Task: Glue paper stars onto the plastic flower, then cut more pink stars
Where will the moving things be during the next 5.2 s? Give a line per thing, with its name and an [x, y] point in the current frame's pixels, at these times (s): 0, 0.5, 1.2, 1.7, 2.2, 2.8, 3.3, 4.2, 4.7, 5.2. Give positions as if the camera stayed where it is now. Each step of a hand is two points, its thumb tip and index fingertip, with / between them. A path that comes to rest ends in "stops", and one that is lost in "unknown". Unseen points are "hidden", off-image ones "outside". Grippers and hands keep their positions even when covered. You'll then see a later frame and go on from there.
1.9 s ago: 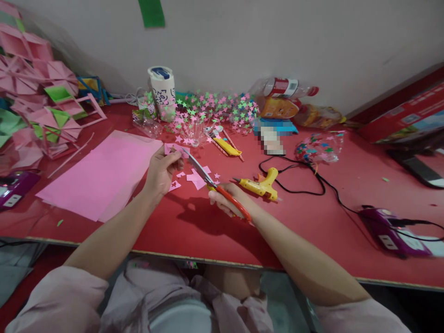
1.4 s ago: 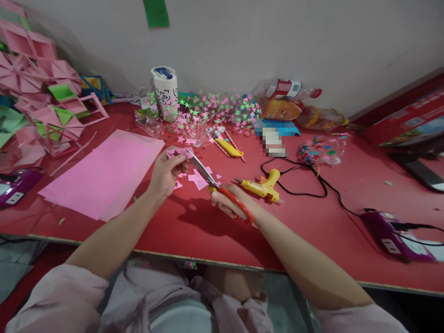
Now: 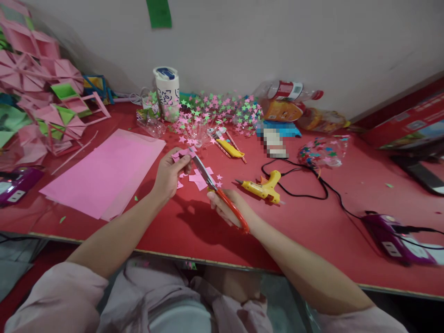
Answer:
pink paper scrap with star cutouts: [183, 154] [180, 145] [183, 140] [187, 141] [186, 142] [186, 142] [182, 141] [184, 144] [184, 143] [187, 140]
left hand: [191, 155]/[188, 159] [183, 148]/[180, 157] [183, 150]/[182, 155] [185, 151]/[182, 158] [183, 152]/[180, 158] [184, 153]/[180, 159] [184, 152]/[179, 157] [189, 153]/[185, 158] stops

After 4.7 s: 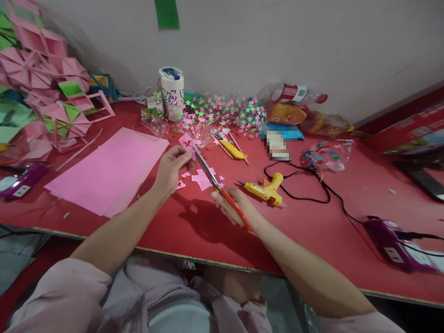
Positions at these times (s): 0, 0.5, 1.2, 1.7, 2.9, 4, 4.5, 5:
pink paper scrap with star cutouts: [189, 143] [192, 140] [199, 146] [199, 147] [199, 149] [197, 143] stops

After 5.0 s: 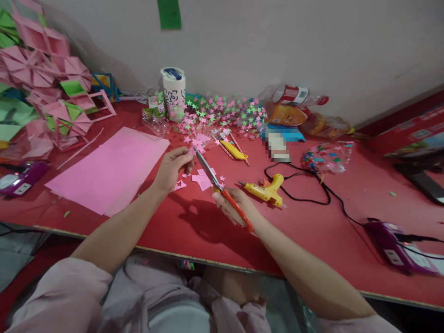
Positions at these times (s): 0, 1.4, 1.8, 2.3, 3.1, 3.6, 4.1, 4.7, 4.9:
pink paper scrap with star cutouts: [199, 143] [196, 152] [196, 146] [194, 145] [195, 145] [194, 145] [195, 145] [198, 156] [200, 157]

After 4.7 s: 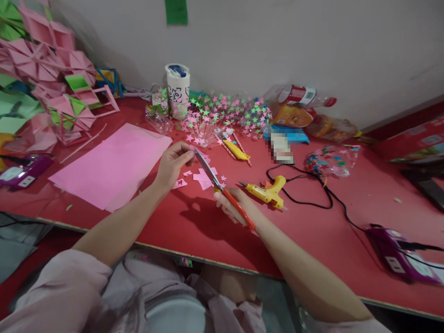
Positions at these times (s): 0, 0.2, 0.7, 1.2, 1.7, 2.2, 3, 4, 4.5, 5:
pink paper scrap with star cutouts: [201, 154] [202, 156] [206, 155] [206, 154] [205, 154] [204, 153] [201, 155] [194, 146] [194, 147] [203, 151]

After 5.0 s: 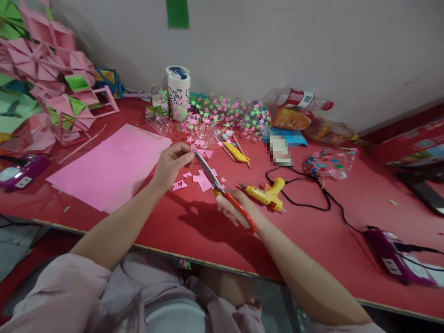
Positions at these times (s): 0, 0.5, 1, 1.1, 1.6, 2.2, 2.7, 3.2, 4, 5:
red-handled scissors: [223, 191] [223, 192] [223, 192] [223, 191] [222, 192] [226, 187] [244, 175] [242, 176] [242, 176] [238, 178]
pink paper scrap with star cutouts: [203, 153] [204, 159] [203, 159] [203, 158] [200, 161] [223, 181] stops
left hand: [194, 154]/[191, 159] [194, 159]/[188, 161] [194, 158]/[188, 160] [195, 157]/[188, 159] [194, 158]/[186, 159] [194, 154]/[190, 156] [218, 184]/[216, 183] [218, 189]/[215, 189] [198, 164]/[198, 164] [202, 169]/[202, 175]
right hand: [211, 195]/[223, 207] [211, 197]/[224, 209] [210, 196]/[225, 208] [209, 196]/[225, 207] [207, 196]/[224, 207] [212, 189]/[224, 203] [231, 174]/[235, 190] [228, 176]/[235, 190] [227, 175]/[235, 190] [223, 177]/[232, 192]

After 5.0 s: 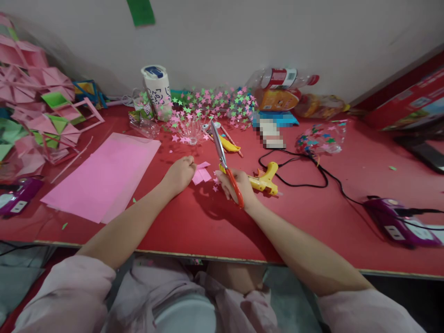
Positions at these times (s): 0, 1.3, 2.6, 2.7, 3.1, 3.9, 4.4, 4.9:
red-handled scissors: [227, 169] [229, 166] [214, 182] stops
small pink paper rectangle: [200, 175] [204, 173] [175, 143] [176, 143] [171, 142] [179, 148] stops
left hand: [194, 166]/[195, 171] [206, 176]/[204, 169] [179, 146]/[177, 153] [179, 146]/[176, 153] [179, 145]/[175, 153] [184, 149]/[178, 159] [184, 150]/[180, 158] [184, 149]/[182, 156]
right hand: [212, 170]/[224, 184] [213, 172]/[221, 179] [201, 189]/[220, 193] stops

